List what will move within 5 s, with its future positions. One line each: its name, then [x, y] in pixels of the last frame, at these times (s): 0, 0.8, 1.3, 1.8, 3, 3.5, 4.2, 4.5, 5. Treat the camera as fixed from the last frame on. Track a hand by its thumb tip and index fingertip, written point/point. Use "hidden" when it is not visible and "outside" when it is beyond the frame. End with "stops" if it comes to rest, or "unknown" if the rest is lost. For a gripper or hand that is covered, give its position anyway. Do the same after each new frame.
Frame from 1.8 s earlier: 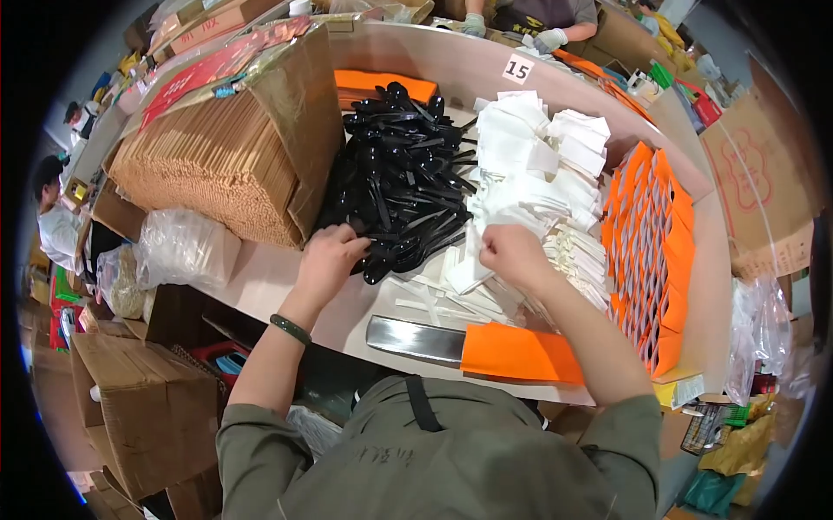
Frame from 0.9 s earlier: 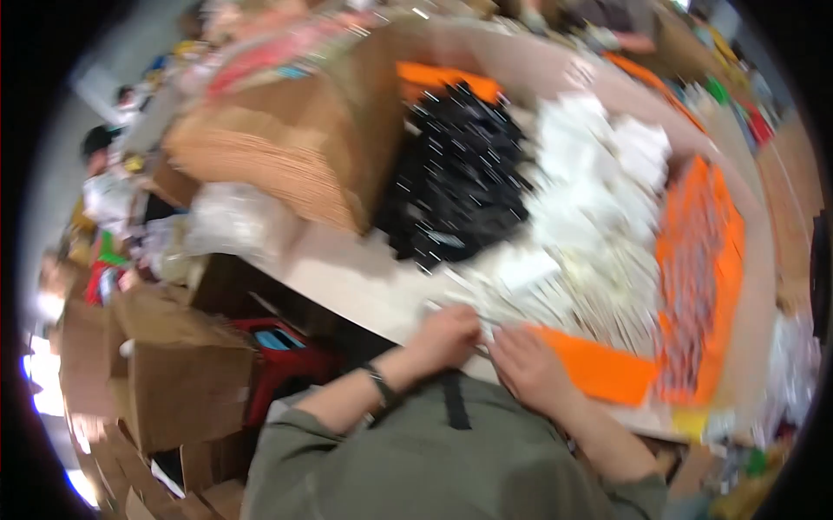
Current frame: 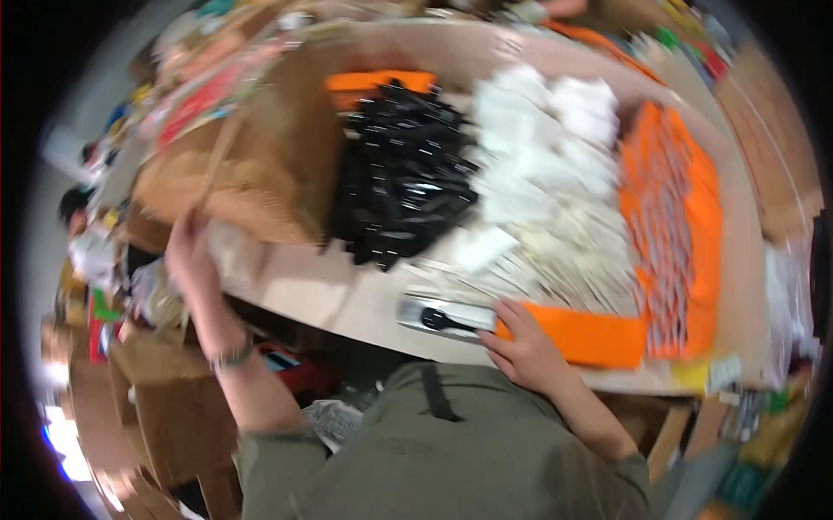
metal scoop tray: [446, 317] [446, 317] [483, 287] [495, 313] [439, 328] stops
orange paper sleeve: [573, 335] [565, 343] [682, 286] hidden hidden hidden hidden hidden hidden
orange paper sleeve: hidden hidden [575, 344] [578, 339] [549, 344] stops
black plastic spoon: hidden hidden hidden hidden hidden [404, 230] [396, 287] [427, 326] [440, 332]
folded white napkin: hidden hidden hidden hidden hidden hidden [406, 331] [442, 330] [442, 330]
left hand: [202, 222]/[204, 207] [483, 344]/[479, 311] [425, 305]/[419, 287] [458, 366]/[455, 344] [394, 249]/[397, 233] [395, 234]/[391, 228] [381, 303]/[382, 302] [411, 324]/[408, 320] [253, 168]/[251, 175]
right hand: [492, 354]/[484, 337] [488, 351]/[495, 327] [560, 278]/[577, 275] [495, 356]/[517, 342] [523, 252]/[530, 250] [497, 255]/[498, 254] [424, 336]/[424, 325] [473, 346]/[467, 322] [482, 353]/[469, 336]

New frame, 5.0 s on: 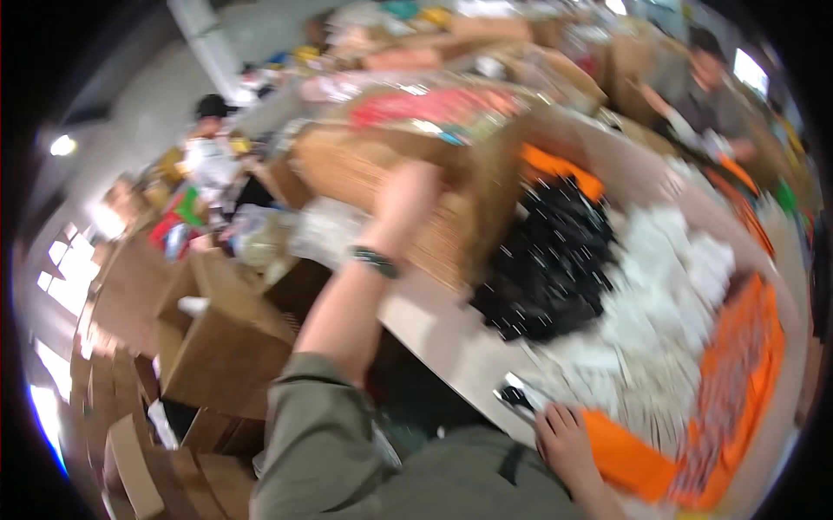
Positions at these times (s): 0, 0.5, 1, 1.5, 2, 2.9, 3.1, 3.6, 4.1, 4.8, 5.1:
metal scoop tray: [523, 398] [523, 398] [523, 398] [523, 398] [523, 398] [523, 398] [523, 398] [558, 409] [594, 444] [533, 417] [556, 382]
orange paper sleeve: [625, 455] [625, 455] [630, 444] [626, 439] [623, 437] [620, 435] [621, 436] [690, 439] hidden hidden hidden
orange paper sleeve: hidden hidden hidden hidden hidden hidden hidden [588, 450] [588, 450] [613, 438] [637, 428]
wooden chopsticks: hidden [394, 174] [524, 401] [574, 421] [502, 387] [528, 383] hidden hidden hidden hidden hidden
left hand: [433, 192]/[426, 196] [359, 224]/[364, 211] [492, 384]/[491, 380] [532, 398]/[535, 391] [455, 357]/[459, 355] [520, 390]/[522, 365] [531, 405]/[532, 381] [517, 408]/[527, 387] [534, 459]/[548, 441] [501, 431]/[525, 397] [512, 413]/[521, 375]
right hand: [543, 436]/[542, 418] [553, 441]/[551, 424] [542, 443]/[545, 422] [537, 442]/[557, 424] [538, 443]/[557, 427] [531, 433]/[550, 414] [532, 433]/[549, 411] [601, 428]/[606, 425] [559, 447]/[577, 438] [547, 425]/[553, 429] [575, 416]/[580, 423]

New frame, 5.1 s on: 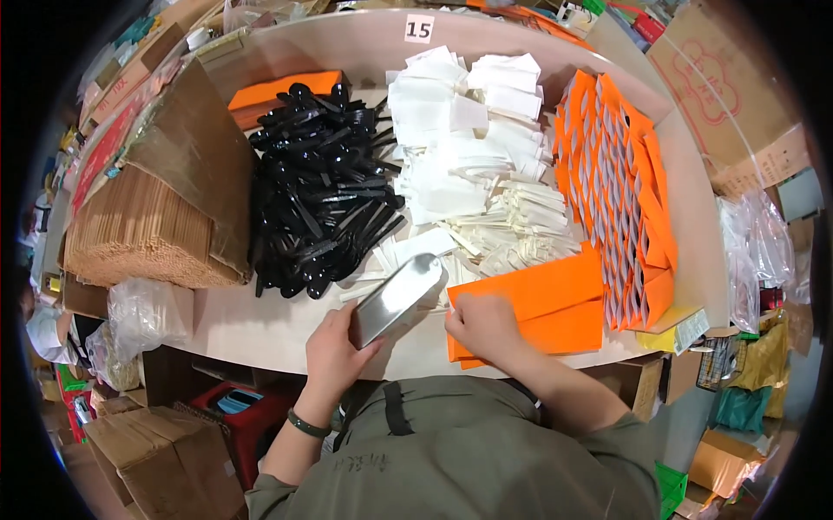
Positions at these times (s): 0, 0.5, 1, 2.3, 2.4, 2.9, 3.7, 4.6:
metal scoop tray: [396, 299] [409, 341] [373, 348] stops
orange paper sleeve: [527, 289] [520, 327] [520, 327] [520, 327] [520, 327] [520, 327] [520, 327] [534, 319]
black plastic spoon: hidden hidden hidden [370, 311] [325, 303] [356, 306] [406, 332] [392, 320]
folded white napkin: [427, 243] [427, 243] [415, 247] [387, 316] [375, 326] stops
paper-wrapped toothpick: hidden hidden hidden [377, 323] [407, 310] [377, 310] hidden hidden
left hand: [384, 349]/[365, 308] [398, 363]/[396, 316] [330, 263]/[326, 244] [377, 340]/[361, 328] [348, 321]/[330, 305] [345, 320]/[345, 316] [396, 332]/[393, 325] [133, 267]/[134, 259]
right hand: [451, 312]/[462, 313] [439, 271]/[441, 262] [436, 245]/[437, 242] [397, 339]/[401, 338] [407, 324]/[408, 328] [400, 335]/[403, 329] [430, 356]/[428, 334] [445, 347]/[431, 331]

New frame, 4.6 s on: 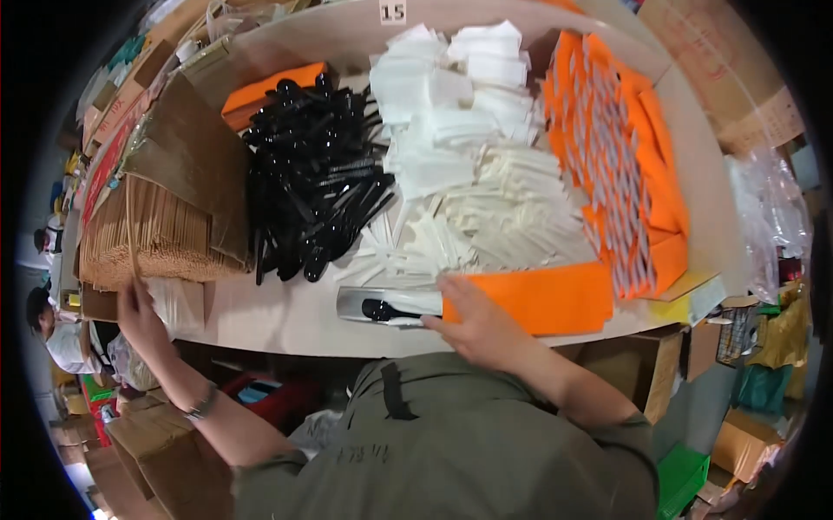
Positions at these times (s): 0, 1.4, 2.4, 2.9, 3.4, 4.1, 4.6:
metal scoop tray: [391, 307] [408, 312] [426, 275] [404, 320] [383, 329] stops
orange paper sleeve: [528, 299] [584, 258] hidden hidden hidden hidden hidden
orange paper sleeve: hidden [579, 305] [520, 293] [516, 295] [489, 309] stops
small stack of white napkins: hidden hidden hidden hidden hidden [416, 213] [409, 236]
left hand: [144, 283]/[144, 276] [378, 329]/[366, 302] [397, 327]/[381, 301] [392, 330]/[392, 283] [468, 271]/[476, 242] [402, 236]/[410, 201] [399, 288]/[393, 237]
right hand: [443, 333]/[427, 319] [463, 303]/[467, 301] [442, 311]/[459, 316] [440, 266]/[443, 260] [455, 174]/[442, 138] [481, 200]/[496, 155] [507, 266]/[511, 253]

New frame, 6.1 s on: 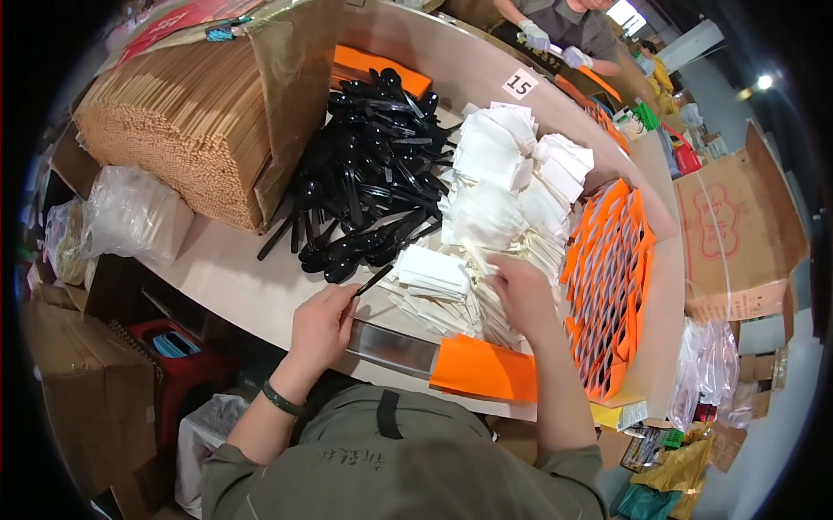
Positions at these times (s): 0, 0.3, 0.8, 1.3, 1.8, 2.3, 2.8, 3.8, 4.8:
metal scoop tray: [393, 350] [393, 350] [393, 350] [393, 350] [393, 350] [393, 350] [393, 350] [393, 350] [413, 336]
orange paper sleeve: [495, 369] [495, 369] [495, 369] [495, 369] [495, 369] [495, 369] [495, 369] [516, 378] [586, 375]
black plastic spoon: [368, 283] [340, 297] [343, 287] [347, 296] [344, 291] [379, 337] [392, 346] [392, 346] hidden
folded white napkin: hidden hidden hidden [430, 267] [390, 341] [406, 344] [406, 344] [406, 344] hidden
left hand: [351, 304]/[356, 291] [327, 317]/[332, 304] [328, 307]/[330, 296] [332, 316]/[336, 303] [329, 313]/[330, 300] [368, 337]/[368, 335] [246, 100]/[240, 99] [311, 314]/[315, 308] [375, 332]/[382, 315]
right hand: [492, 278]/[497, 274] [467, 251]/[471, 248] [492, 250]/[502, 258] [455, 266]/[459, 265] [420, 342]/[426, 341] [430, 363]/[435, 348] [421, 373]/[420, 350] [434, 379]/[420, 362] [446, 354]/[455, 343]

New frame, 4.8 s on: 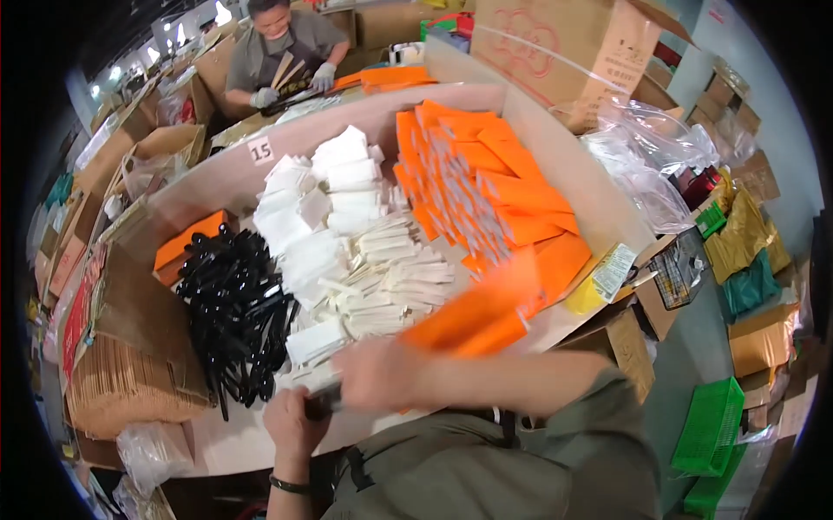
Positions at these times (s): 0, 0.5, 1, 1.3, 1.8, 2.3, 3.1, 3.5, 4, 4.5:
metal scoop tray: [325, 396] [428, 392] [356, 416] [345, 407] [332, 410] stops
orange paper sleeve: hidden [444, 346] [433, 351] [404, 367] [404, 367] [404, 367] [404, 367] [404, 367] [404, 367] [412, 360]
black plastic spoon: hidden hidden hidden hidden hidden [269, 352] [315, 416] [332, 411] stops
folded white napkin: hidden hidden hidden hidden hidden [317, 335] [347, 399] stops
left hand: [322, 409]/[307, 396] [398, 438]/[396, 404] [345, 444]/[325, 413] [358, 419]/[332, 385] [264, 381]/[255, 374] [268, 367]/[260, 361] [314, 421]/[306, 419] [151, 369]/[145, 364] [102, 379]/[101, 373] [290, 434]/[289, 428]
right hand: [356, 390]/[358, 377] [404, 403]/[394, 380] [379, 383]/[390, 382] [340, 307]/[347, 301] [343, 326]/[341, 326] [342, 332]/[344, 329] [366, 399]/[348, 387] [379, 409]/[363, 403] [391, 411]/[367, 405] [390, 406]/[365, 404]

